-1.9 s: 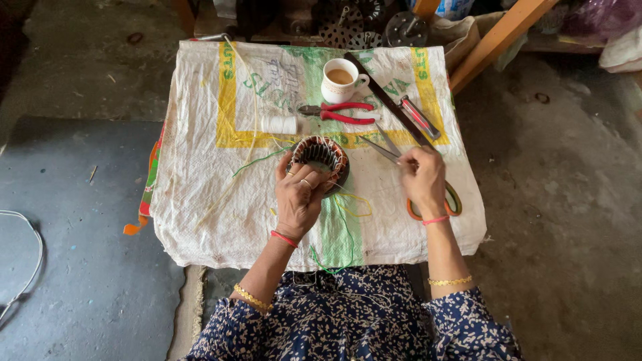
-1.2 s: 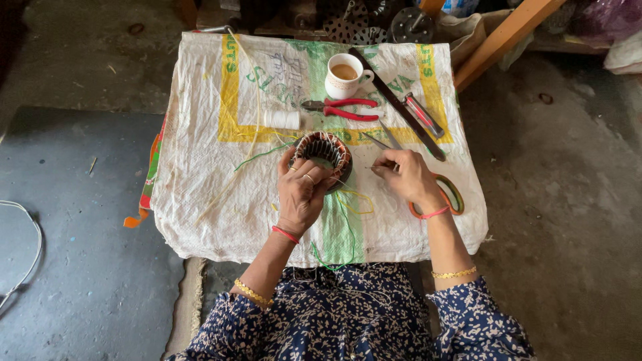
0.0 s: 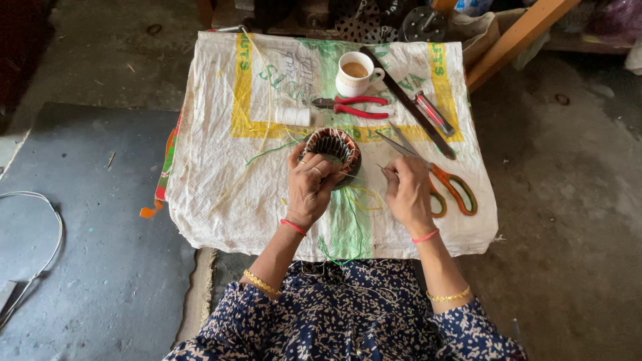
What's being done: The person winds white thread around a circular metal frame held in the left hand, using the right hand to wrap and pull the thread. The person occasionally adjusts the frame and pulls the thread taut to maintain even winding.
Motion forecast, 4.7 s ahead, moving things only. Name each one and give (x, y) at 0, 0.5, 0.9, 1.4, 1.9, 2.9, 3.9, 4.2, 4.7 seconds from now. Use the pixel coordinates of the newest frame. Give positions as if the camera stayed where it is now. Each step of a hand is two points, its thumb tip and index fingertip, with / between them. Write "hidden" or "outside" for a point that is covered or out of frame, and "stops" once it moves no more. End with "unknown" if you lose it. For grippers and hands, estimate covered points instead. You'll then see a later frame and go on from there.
white thread strand: (349, 175) (349, 177) (344, 174) (340, 169) (337, 165) (397, 137) (347, 172) (351, 176) (371, 166)
thin metal needle: (381, 168) (354, 181) (343, 183) hidden hidden hidden hidden hidden hidden
right hand: (386, 169)/(390, 170) (362, 187)/(361, 185) (348, 183)/(357, 181) (353, 173)/(335, 142) (344, 176)/(336, 161) (423, 146)/(443, 99) (354, 184)/(353, 162) (359, 185)/(355, 169) (400, 163)/(393, 163)

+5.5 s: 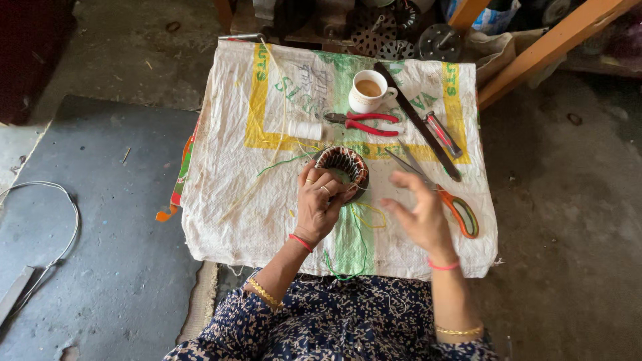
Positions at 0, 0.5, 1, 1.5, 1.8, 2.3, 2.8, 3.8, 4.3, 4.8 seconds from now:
white thread strand: (358, 188) (365, 186) (348, 179) (335, 195) (328, 235) (358, 186) (355, 186) (356, 201) (351, 192) (350, 194)
left hand: (349, 194)/(348, 191) (351, 193)/(347, 190) (352, 193)/(349, 186) (336, 191)/(346, 179) (338, 192)/(345, 183) (343, 194)/(345, 186) (346, 189)/(346, 183) (338, 191)/(345, 187) stops
right hand: (383, 203)/(395, 178) (373, 189)/(367, 200) (359, 156)/(355, 174) (337, 197)/(336, 210) (334, 230)/(329, 230) (387, 163)/(378, 177) (373, 167)/(365, 182) (463, 193)/(473, 195) (452, 196)/(453, 193) (367, 198)/(368, 197)

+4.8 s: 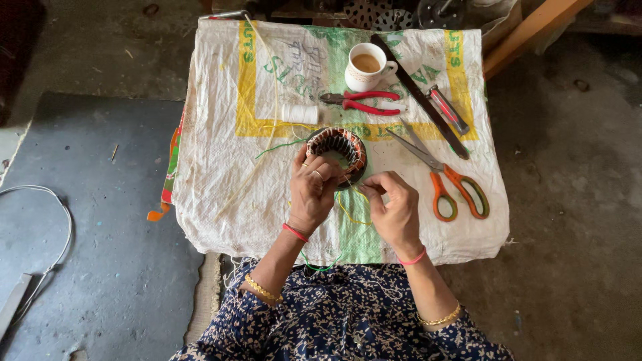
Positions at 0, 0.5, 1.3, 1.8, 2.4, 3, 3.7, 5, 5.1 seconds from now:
white thread strand: (348, 182) (349, 183) (343, 185) (346, 180) (345, 180) (392, 145) (349, 180) (354, 176) (354, 177)
thin metal needle: (358, 188) (353, 188) hidden hidden hidden hidden hidden (377, 197) (377, 197)
right hand: (366, 185)/(367, 184) (358, 191)/(366, 193) (346, 192)/(352, 190) (348, 184)/(359, 164) (349, 182)/(342, 170) (416, 161)/(445, 114) (333, 211)/(364, 171) (432, 176)/(432, 175) (409, 184)/(411, 179)

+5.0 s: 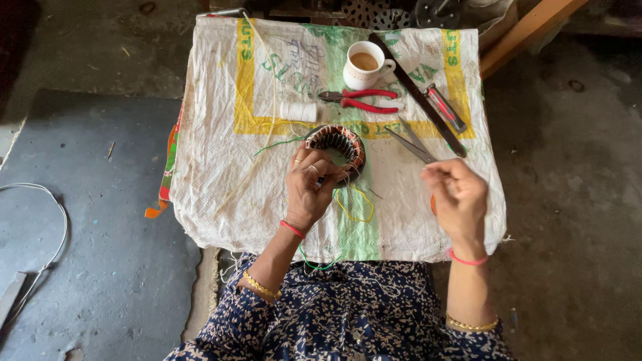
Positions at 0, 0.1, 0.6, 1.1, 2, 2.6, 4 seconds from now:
white thread strand: (352, 172) (352, 174) (352, 176) (350, 174) (386, 185) (468, 177) (349, 167)
thin metal needle: (374, 193) (374, 193) (376, 197) (385, 169) stops
right hand: (430, 172)/(429, 171) (407, 180)/(409, 175) (380, 194)/(385, 198) (465, 192)/(467, 193) (434, 217)/(438, 212) (633, 197)/(630, 205) (361, 139)/(367, 152)

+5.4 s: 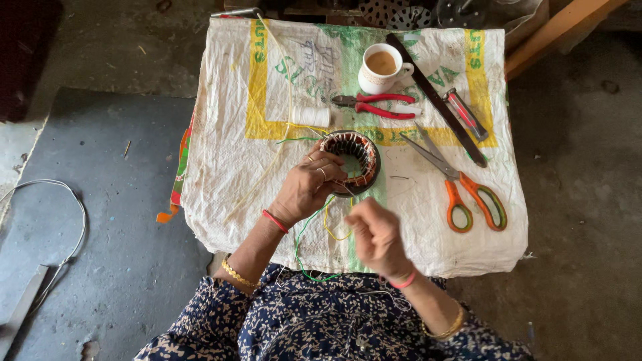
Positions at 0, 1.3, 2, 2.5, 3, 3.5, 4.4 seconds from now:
white thread strand: (350, 196) (355, 210) (356, 194) (354, 187) stops
thin metal needle: (399, 178) (399, 178) (398, 178) (387, 201) (366, 195) hidden hidden
right hand: (351, 211)/(351, 224) (358, 254)/(368, 256) (408, 183)/(412, 182) (398, 200)/(399, 202) (373, 194)/(380, 196) (362, 182)/(372, 183) (369, 183)/(355, 171)

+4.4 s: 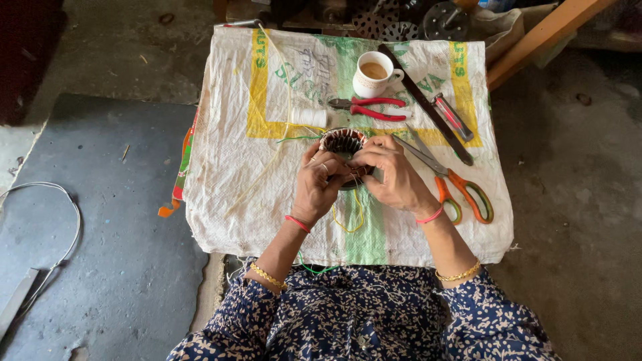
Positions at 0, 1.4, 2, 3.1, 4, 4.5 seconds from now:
white thread strand: (355, 178) (362, 160) (351, 175) (360, 175) (361, 180) (352, 178)
right hand: (367, 177)/(354, 165) (376, 147)/(376, 146) (346, 156)/(341, 140) (371, 173)/(376, 170) (372, 174)/(380, 175) (354, 185)/(360, 185)

